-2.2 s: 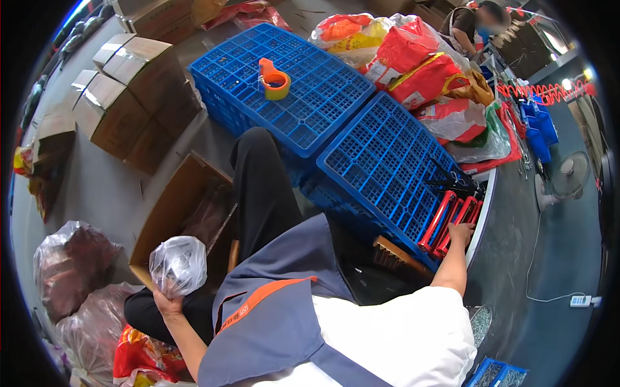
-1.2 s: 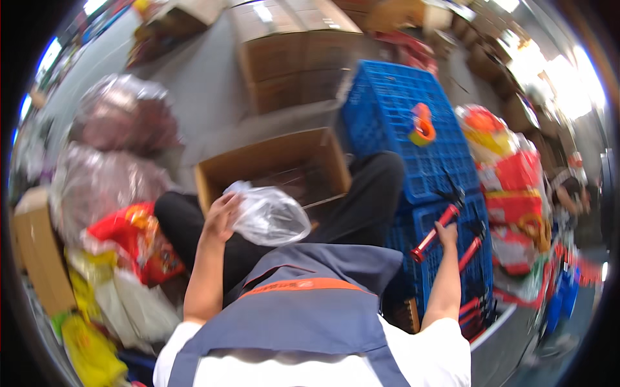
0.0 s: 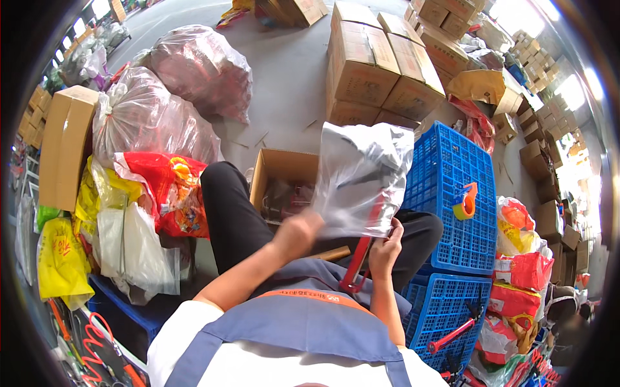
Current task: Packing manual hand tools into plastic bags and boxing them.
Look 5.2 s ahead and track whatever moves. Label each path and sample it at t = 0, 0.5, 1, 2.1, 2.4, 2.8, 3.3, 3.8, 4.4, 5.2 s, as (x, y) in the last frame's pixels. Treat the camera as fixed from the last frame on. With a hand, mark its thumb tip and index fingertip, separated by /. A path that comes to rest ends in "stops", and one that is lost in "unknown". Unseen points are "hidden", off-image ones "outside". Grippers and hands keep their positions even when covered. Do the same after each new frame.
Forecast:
red and black caulking gun: (373, 215) (357, 256) (351, 230) (301, 207) (301, 207) hidden hidden hidden hidden hidden
red and black caulking gun: (454, 333) (454, 333) (454, 333) (454, 333) (454, 333) (454, 333) (454, 333) (454, 333) (454, 333) (474, 298)
clear plastic bag: (360, 180) (345, 254) (339, 238) (298, 208) (298, 208) hidden hidden hidden hidden hidden
clear plastic bag: hidden hidden hidden hidden (147, 259) (190, 224) (249, 191) (308, 176) (346, 217) (313, 149)
left hand: (315, 231)/(317, 228) (317, 302)/(313, 295) (230, 232)/(229, 230) (188, 273)/(161, 270) (164, 274)/(164, 275) (214, 232)/(211, 233) (280, 239)/(278, 233) (324, 232)/(316, 230) (296, 202)/(291, 205) (283, 147)/(284, 147)
right hand: (385, 231)/(392, 217) (408, 293)/(410, 288) (365, 237)/(358, 212) (328, 207)/(327, 191) (321, 212)/(319, 202) (266, 225)/(262, 219) (286, 239)/(286, 224) (326, 234)/(328, 226) (384, 239)/(385, 234) (455, 300)/(463, 300)

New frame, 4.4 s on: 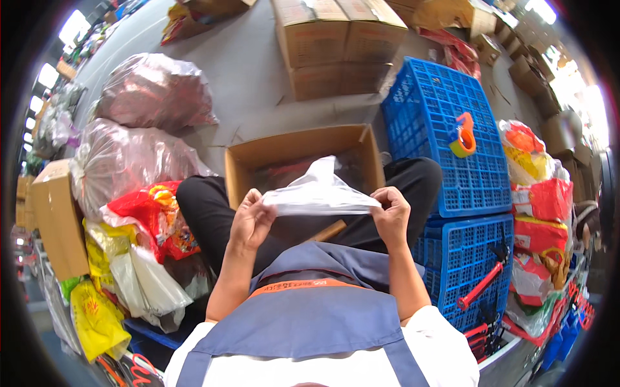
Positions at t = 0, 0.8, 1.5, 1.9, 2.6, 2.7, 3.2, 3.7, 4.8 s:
red and black caulking gun: (483, 283) (492, 244) (336, 202) (314, 207) (306, 219) (296, 210) (275, 172) (290, 163) hidden
clear plastic bag: (321, 193) (257, 137) (313, 151) (320, 194) (323, 219) (310, 216) (292, 186) (299, 183) hidden
left hand: (263, 195)/(259, 200) (226, 148)/(227, 147) (293, 205)/(299, 197) (307, 220)/(310, 214) (326, 230)/(339, 225) (327, 225)/(336, 216) (329, 231)/(332, 228) (290, 182)/(284, 166) (220, 214)/(205, 204)
right hand: (371, 204)/(370, 199) (474, 247)/(483, 245) (351, 218)/(371, 181) (346, 226)/(355, 207) (323, 212)/(323, 197) (320, 213)/(320, 200) (299, 179)/(292, 176) (306, 183)/(307, 165) (327, 191)/(327, 179)

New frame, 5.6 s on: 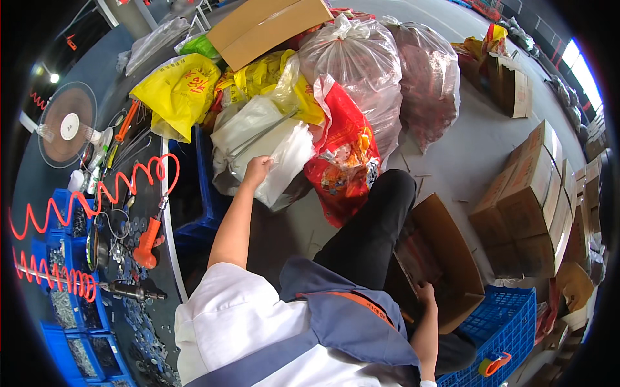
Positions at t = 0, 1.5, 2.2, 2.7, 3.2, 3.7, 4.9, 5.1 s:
red and black caulking gun: hidden hidden outside (460, 347) (458, 330) (429, 300) (398, 275) (411, 272)
clear plastic bag: (286, 160) (413, 264) (445, 270) (480, 289) (484, 307) (429, 302) (399, 270) (411, 267)
left hand: (274, 158)/(270, 163) (419, 239)/(416, 247) (448, 238)/(451, 237) (492, 271)/(490, 277) (439, 305)/(445, 304) (417, 321)/(425, 301) (411, 223)/(415, 222) (377, 202)/(380, 193)
right hand: (415, 284)/(419, 281) (435, 379)/(441, 379) outside (427, 374)/(459, 369) (439, 334)/(463, 341) (384, 352)/(394, 342) (400, 286)/(406, 281) (412, 282)/(417, 280)

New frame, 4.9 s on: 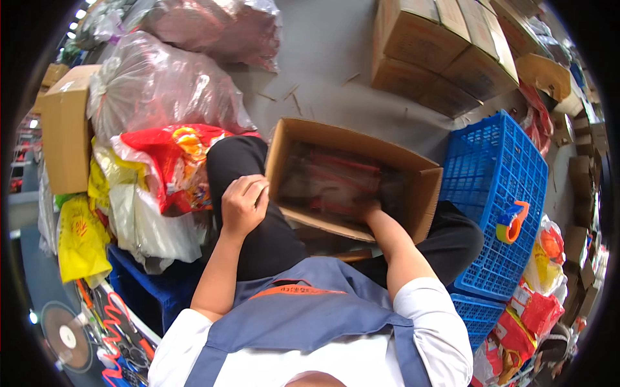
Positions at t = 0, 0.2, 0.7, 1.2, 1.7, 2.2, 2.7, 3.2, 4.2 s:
clear plastic bag: hidden hidden hidden (182, 227) (181, 231) (181, 229) (180, 220) (210, 207) (381, 239)
left hand: (261, 189)/(261, 185) (214, 204)/(205, 198) (177, 243)/(179, 242) (196, 240)/(179, 235) (201, 241)/(197, 234) (192, 250)/(181, 245) (191, 239)/(195, 227) (232, 243)/(231, 239) (309, 213)/(304, 213)
right hand: (350, 210)/(353, 199) (346, 211)/(352, 201) (339, 210)/(339, 198) (290, 222)/(285, 215) (306, 223)/(302, 217) (312, 230)/(309, 222) (317, 235)/(319, 227) (302, 249)/(293, 250) (386, 261)/(387, 264)

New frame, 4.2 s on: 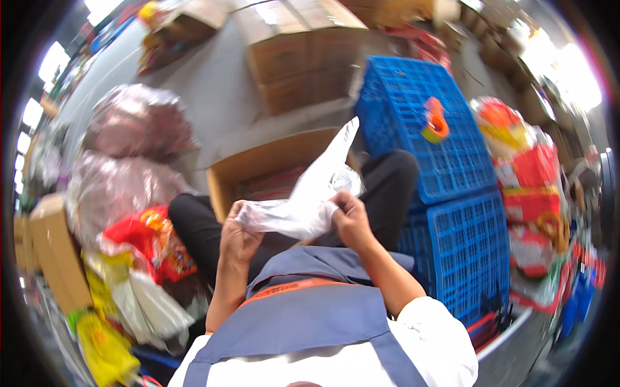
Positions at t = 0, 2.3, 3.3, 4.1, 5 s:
red and black caulking gun: hidden (483, 368) (469, 272) (369, 201) (318, 188)
red and black caulking gun: hidden hidden (453, 285) (468, 280) (468, 280)
clear plastic bag: (310, 193) (278, 189) (238, 181) (276, 157) (259, 135)
left hand: (248, 206)/(243, 206) (262, 189)/(266, 188) (222, 188)/(227, 182) (274, 143)/(284, 152) (261, 188)/(263, 165)
right hand: (327, 209)/(330, 210) (479, 364)/(478, 366) (474, 260)/(495, 263) (374, 230)/(392, 201) (322, 221)/(349, 168)

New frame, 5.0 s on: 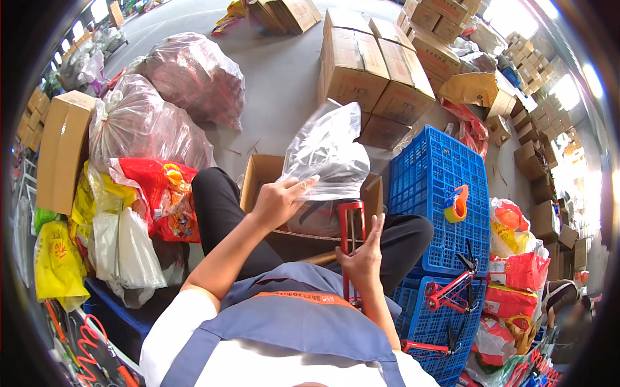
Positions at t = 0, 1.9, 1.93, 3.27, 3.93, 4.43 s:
red and black caulking gun: (352, 221) (375, 219) (375, 220) (377, 226) (300, 186) (279, 213)
clear plastic bag: (326, 155) (362, 190) (361, 192) (383, 222) (297, 186) (276, 213)
left hand: (306, 199)/(319, 181) (324, 282)/(328, 280) (324, 282)/(328, 280) (265, 233)/(271, 226) (226, 212)/(227, 209) (180, 252)/(160, 250)
right hand: (341, 249)/(384, 215) (359, 229)/(382, 220) (360, 228)/(382, 218) (332, 239)/(334, 226) (313, 223)/(316, 209) (319, 211)/(320, 199)

